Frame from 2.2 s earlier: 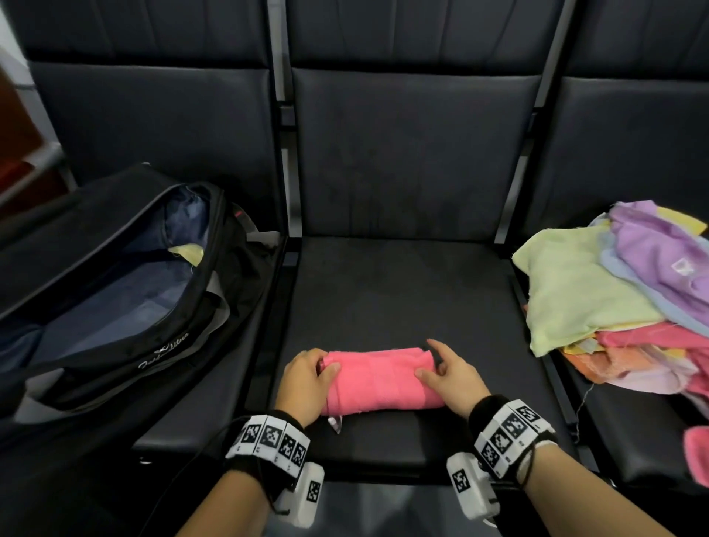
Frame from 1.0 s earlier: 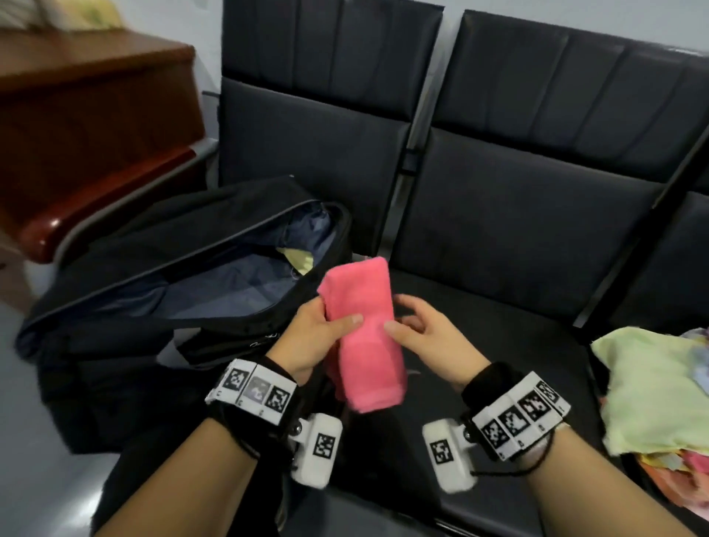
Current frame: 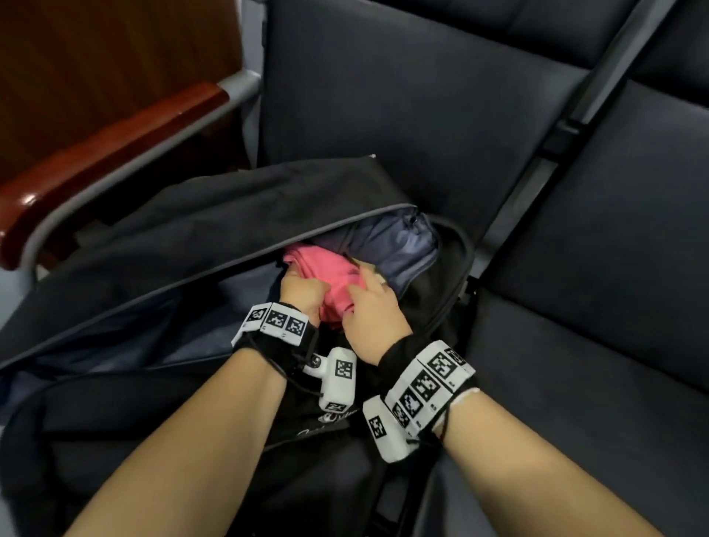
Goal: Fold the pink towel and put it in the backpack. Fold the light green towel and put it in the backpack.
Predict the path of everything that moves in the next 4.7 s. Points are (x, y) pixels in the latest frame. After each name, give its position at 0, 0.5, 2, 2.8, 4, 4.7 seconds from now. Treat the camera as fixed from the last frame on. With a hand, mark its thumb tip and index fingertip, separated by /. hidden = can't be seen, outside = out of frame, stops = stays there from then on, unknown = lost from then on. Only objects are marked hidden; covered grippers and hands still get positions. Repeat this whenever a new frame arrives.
pink towel: (329, 277) (351, 321) hidden outside stops
light green towel: outside outside (665, 414) (577, 420) (533, 365) (496, 440)
left hand: (325, 293)/(309, 266) (344, 289)/(332, 266) outside unknown
right hand: (352, 313)/(346, 301) (390, 344)/(379, 312) outside unknown

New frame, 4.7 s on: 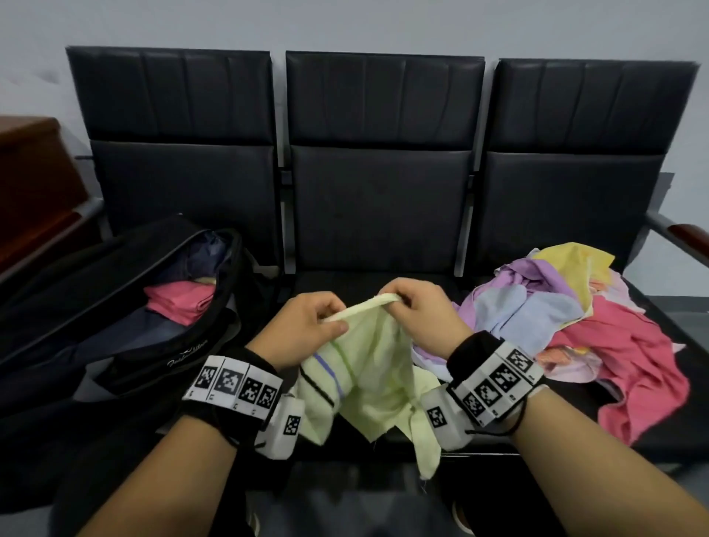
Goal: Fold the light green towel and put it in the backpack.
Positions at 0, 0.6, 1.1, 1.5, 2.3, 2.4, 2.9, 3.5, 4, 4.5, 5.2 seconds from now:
light green towel: (366, 371) (341, 339) (374, 365) (377, 364) (355, 353) (357, 368) (356, 386) (356, 385) (355, 389) (320, 341) (325, 314)
left hand: (347, 323)/(345, 322) (215, 243)/(230, 240) (368, 307)/(382, 301) (361, 291)/(364, 300) (323, 298)/(345, 272) (332, 308)/(347, 284) (349, 313)/(354, 308) (360, 316)/(365, 310) (357, 316)/(363, 316) (270, 252)/(276, 246) (190, 244)/(200, 232)
right hand: (389, 301)/(376, 304) (463, 317)/(449, 314) (388, 296)/(386, 306) (441, 325)/(436, 335) (411, 311)/(387, 300) (387, 332)/(384, 325) (366, 323)/(373, 324) (367, 305)/(377, 313) (359, 317)/(366, 322) (406, 380)/(409, 370) (441, 264)/(442, 268)

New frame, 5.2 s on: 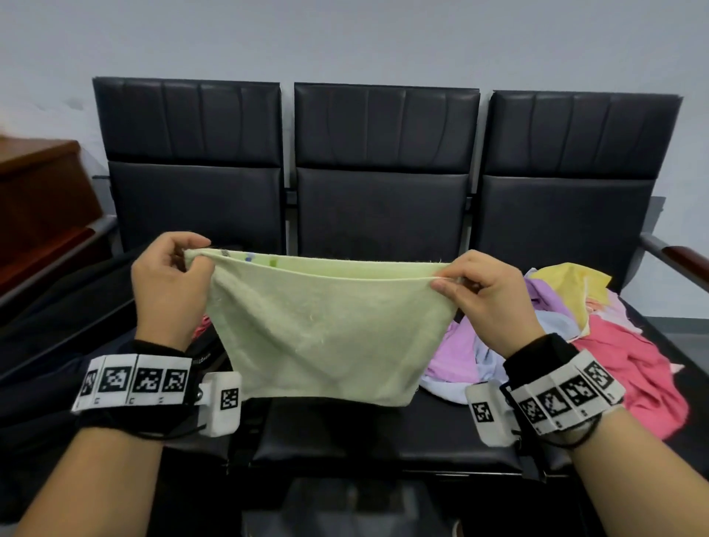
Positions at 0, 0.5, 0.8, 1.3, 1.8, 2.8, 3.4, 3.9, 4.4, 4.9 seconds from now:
light green towel: (326, 327) (326, 345) (345, 340) (344, 346) (344, 418) (341, 414) (375, 404) (338, 404) (338, 403) (340, 391)
left hand: (201, 259)/(211, 248) (187, 252)/(199, 241) (236, 258)/(247, 247) (241, 337)/(248, 331) (247, 398)/(256, 395) (262, 408)/(255, 399) (300, 404)/(302, 396) (313, 389)/(315, 388) (301, 408)/(306, 385) (353, 442)/(344, 424)
right hand: (436, 281)/(437, 284) (450, 266)/(447, 250) (445, 253)/(444, 256) (444, 337)/(443, 341) (424, 379)/(426, 381) (402, 394)/(414, 398) (440, 384)/(436, 381) (332, 389)/(329, 373) (361, 426)/(351, 419) (366, 438)/(350, 427)

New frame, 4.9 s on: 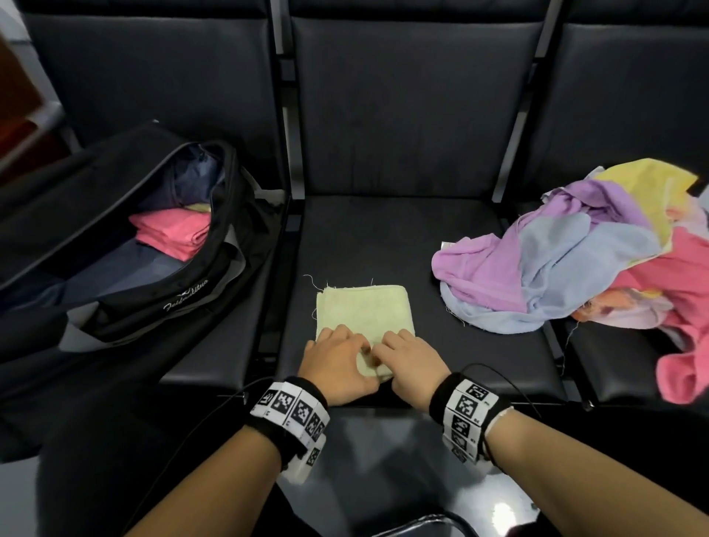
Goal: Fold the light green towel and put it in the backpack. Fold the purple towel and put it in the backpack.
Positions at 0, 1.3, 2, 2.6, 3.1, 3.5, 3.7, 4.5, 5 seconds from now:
light green towel: (363, 321) (383, 331) (382, 345) (325, 317) (185, 258) (140, 249) (153, 257) (139, 256) (139, 256)
purple towel: (501, 260) (501, 260) (501, 260) (501, 260) (501, 260) (501, 260) (501, 260) (501, 260) (474, 268)
left hand: (382, 379)/(369, 356) (345, 322)/(337, 334) (341, 341)/(335, 328) (330, 309)/(331, 279) (154, 241)/(164, 239) (132, 257)/(91, 249) (140, 266)/(115, 241) (256, 215)/(266, 201) (440, 290)/(455, 277)
right hand: (395, 371)/(376, 359) (420, 320)/(430, 325) (411, 338)/(416, 327) (320, 291)/(304, 249) (192, 254)/(199, 234) (160, 246)/(153, 235) (184, 242)/(172, 228) (331, 230)/(316, 219) (489, 297)/(480, 281)

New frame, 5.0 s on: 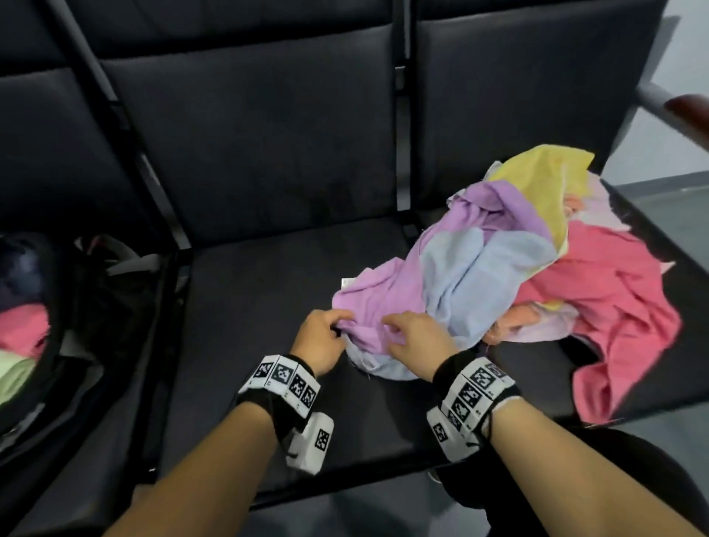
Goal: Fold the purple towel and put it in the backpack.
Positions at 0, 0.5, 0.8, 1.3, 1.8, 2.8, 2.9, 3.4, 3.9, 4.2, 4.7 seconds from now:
purple towel: (393, 290) (392, 286) (308, 316) (291, 377) (285, 388) (270, 398) (273, 402) (217, 368) (249, 357) (264, 408) (258, 423)
left hand: (339, 342)/(356, 322) (351, 343)/(346, 345) (234, 331)/(223, 348) (178, 461)/(168, 462) (150, 462)/(138, 482) (154, 479)/(158, 449) (168, 479)/(171, 459) outside outside (126, 412)/(135, 410) (146, 478)/(156, 459)
right hand: (389, 343)/(381, 322) (370, 331)/(374, 334) (312, 359)/(322, 366) (160, 473)/(136, 484) (170, 447)/(159, 461) (133, 467)/(145, 501) (129, 479)/(143, 494) (317, 404)/(328, 422) (267, 397)/(214, 416) (245, 440)/(205, 459) (166, 447)/(196, 478)

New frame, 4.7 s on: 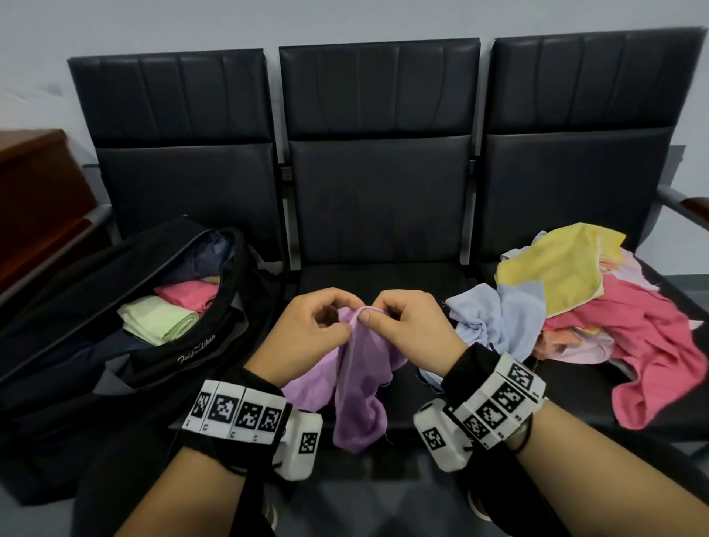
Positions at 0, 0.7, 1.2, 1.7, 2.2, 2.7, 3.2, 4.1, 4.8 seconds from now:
purple towel: (354, 379) (333, 373) (310, 340) (316, 309) (329, 316) (346, 237) (355, 372) (358, 368) (368, 368)
left hand: (354, 322)/(365, 309) (302, 303)/(322, 288) (205, 269)/(218, 253) (179, 254)/(189, 235) (157, 240)/(169, 222) (194, 207)/(205, 194) (250, 358)/(257, 362) (270, 341)/(273, 331) (283, 375)/(293, 367)
right hand: (362, 313)/(377, 329) (385, 377)/(407, 374) (418, 335)/(423, 327) (450, 257)/(445, 255) (479, 216)/(476, 213) (481, 192)/(475, 186) (461, 340)/(462, 344) (431, 309)/(434, 307) (440, 337)/(440, 333)

